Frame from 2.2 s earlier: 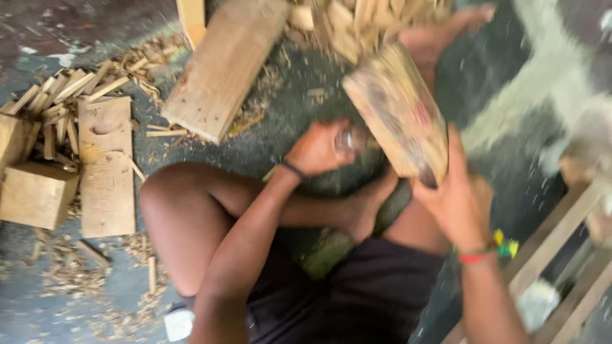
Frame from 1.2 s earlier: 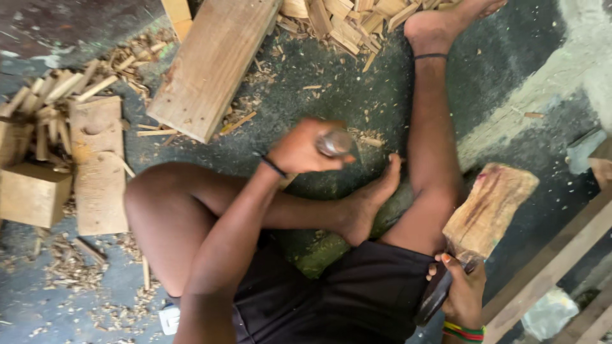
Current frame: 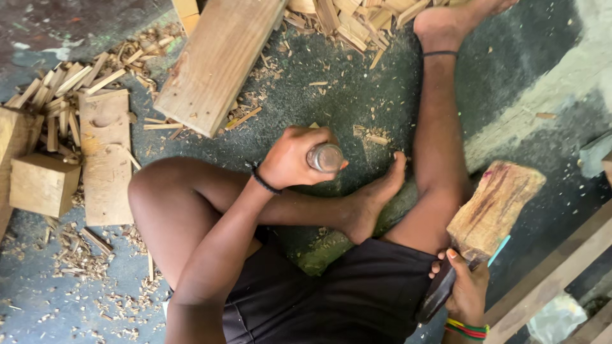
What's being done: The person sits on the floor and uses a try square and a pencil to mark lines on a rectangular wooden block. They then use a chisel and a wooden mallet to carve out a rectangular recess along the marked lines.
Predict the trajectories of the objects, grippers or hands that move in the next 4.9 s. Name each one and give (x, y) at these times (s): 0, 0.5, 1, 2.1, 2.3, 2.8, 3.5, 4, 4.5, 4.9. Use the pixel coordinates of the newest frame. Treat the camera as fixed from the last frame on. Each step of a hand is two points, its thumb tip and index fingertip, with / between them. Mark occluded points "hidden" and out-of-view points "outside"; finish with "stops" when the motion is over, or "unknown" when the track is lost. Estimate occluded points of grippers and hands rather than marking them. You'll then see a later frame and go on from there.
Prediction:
wooden mallet with dark handle: (488, 220) (484, 220) (484, 226) (576, 270) (386, 155) (596, 238) (563, 199) (424, 185) (496, 216) (520, 214)
chisel with round-topped handle: (325, 159) (334, 143) (330, 142) (345, 150) (340, 154) (333, 142) (336, 142) (321, 139) (318, 138) (325, 139)
left hand: (342, 168)/(332, 152) (351, 158)/(338, 142) (344, 156)/(336, 126) (348, 168)/(344, 141) (352, 173)/(353, 148) (348, 158)/(333, 138) (341, 169)/(338, 149) (336, 160)/(332, 137) (336, 151)/(323, 139) (336, 153)/(331, 139)
right hand: (451, 252)/(456, 243) (447, 250)/(456, 242) (447, 254)/(456, 246) (512, 234)/(567, 220) (400, 216)/(444, 162) (531, 215)/(577, 208) (446, 230)/(572, 209) (393, 245)/(441, 212) (430, 258)/(482, 235) (440, 252)/(498, 236)

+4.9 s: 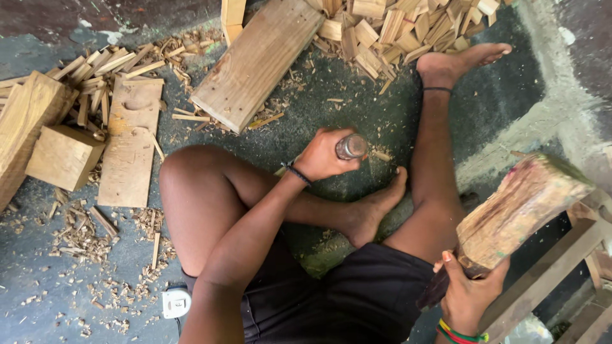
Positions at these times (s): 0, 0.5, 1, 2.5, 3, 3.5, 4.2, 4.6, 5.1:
wooden mallet with dark handle: (512, 220) (531, 225) (571, 285) (539, 181) (558, 181) (467, 226) (459, 238) (458, 239) (475, 254)
chisel with round-topped handle: (351, 147) (356, 153) (339, 134) (360, 158) (369, 161) (344, 168) (350, 148) (365, 154) (344, 135)
left hand: (359, 160)/(356, 147) (366, 167)/(365, 155) (362, 152)/(356, 145) (370, 170)/(371, 155) (369, 178)/(371, 161) (353, 174)/(346, 162) (365, 161)/(356, 152) (379, 168)/(370, 156) (358, 152)/(349, 146)
right hand: (444, 255)/(495, 239) (455, 255)/(509, 241) (512, 86)/(532, 80) (455, 233)/(509, 210) (476, 221)/(501, 210) (432, 263)/(470, 241) (435, 266)/(451, 255) (434, 268)/(453, 255) (435, 277)/(467, 264)

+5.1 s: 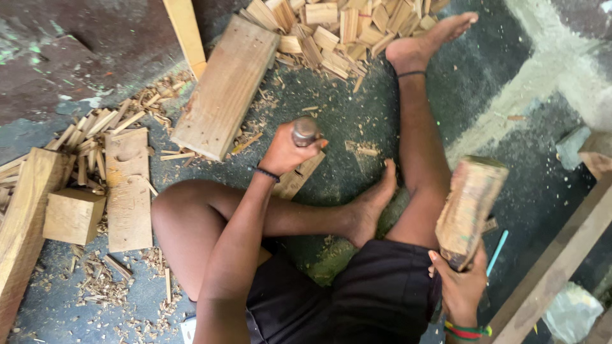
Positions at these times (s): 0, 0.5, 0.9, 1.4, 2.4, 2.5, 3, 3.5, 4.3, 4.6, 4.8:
wooden mallet with dark handle: (468, 218) (570, 199) (505, 115) (540, 188) (501, 159) (499, 170) (467, 204) (462, 200) (529, 199) (554, 224) (544, 161)
chisel with round-topped handle: (305, 131) (330, 152) (330, 146) (326, 146) (301, 135) (321, 146) (301, 139) (292, 136) (330, 148) (322, 148) (318, 143)
left hand: (324, 144)/(313, 140) (337, 165)/(333, 151) (337, 159)/(332, 141) (336, 167)/(332, 151) (320, 151)/(313, 146) (331, 158)/(324, 149) (327, 154)/(315, 151) (314, 142)/(301, 140) (343, 159)/(333, 147) (334, 160)/(327, 147) (328, 157)/(320, 143)
right hand: (432, 250)/(462, 230) (451, 14)/(442, 11) (364, 98)/(414, 40) (478, 197)/(545, 175) (441, 218)/(478, 190) (443, 222)/(479, 197) (433, 243)/(463, 218) (435, 238)/(454, 220) (469, 232)/(513, 222) (466, 135)/(546, 86) (407, 183)/(436, 133)

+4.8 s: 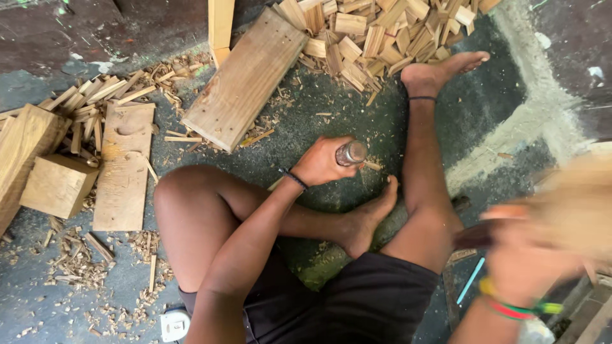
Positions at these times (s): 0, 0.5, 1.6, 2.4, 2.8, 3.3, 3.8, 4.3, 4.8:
wooden mallet with dark handle: (569, 210) (523, 166) (470, 172) (572, 279) (576, 281) (479, 181) (397, 190) (581, 225) (545, 269)
chisel with round-topped handle: (351, 154) (355, 167) (361, 165) (356, 165) (360, 170) (355, 173) (351, 174) (343, 151) (366, 169)
left hand: (358, 169)/(352, 155) (362, 179)/(359, 160) (368, 180)/(365, 164) (365, 179)/(362, 161) (368, 185)/(360, 173) (364, 185)/(364, 174) (361, 184)/(361, 168) (358, 161)/(351, 149) (374, 180)/(370, 164)
right hand: (431, 208)/(470, 166) (449, 221)/(506, 197) (441, 224)/(493, 196) (536, 255)/(597, 250) (454, 190)/(509, 158) (430, 239)/(502, 208) (398, 233)/(438, 195) (508, 234)/(595, 224) (517, 252)/(590, 237)

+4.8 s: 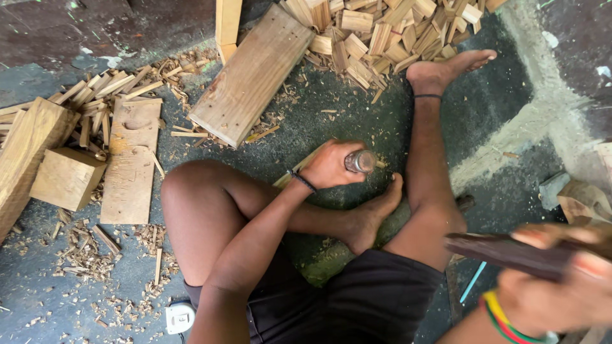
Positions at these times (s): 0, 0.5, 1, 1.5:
wooden mallet with dark handle: (535, 256) (448, 152) (557, 225) (401, 173)
left hand: (367, 173)/(363, 157) (360, 176)/(354, 154) (369, 166)/(366, 151) (366, 172)/(370, 145)
right hand: (508, 240)/(578, 223) (410, 214)/(467, 183) (504, 223)/(590, 221) (408, 214)/(452, 174)

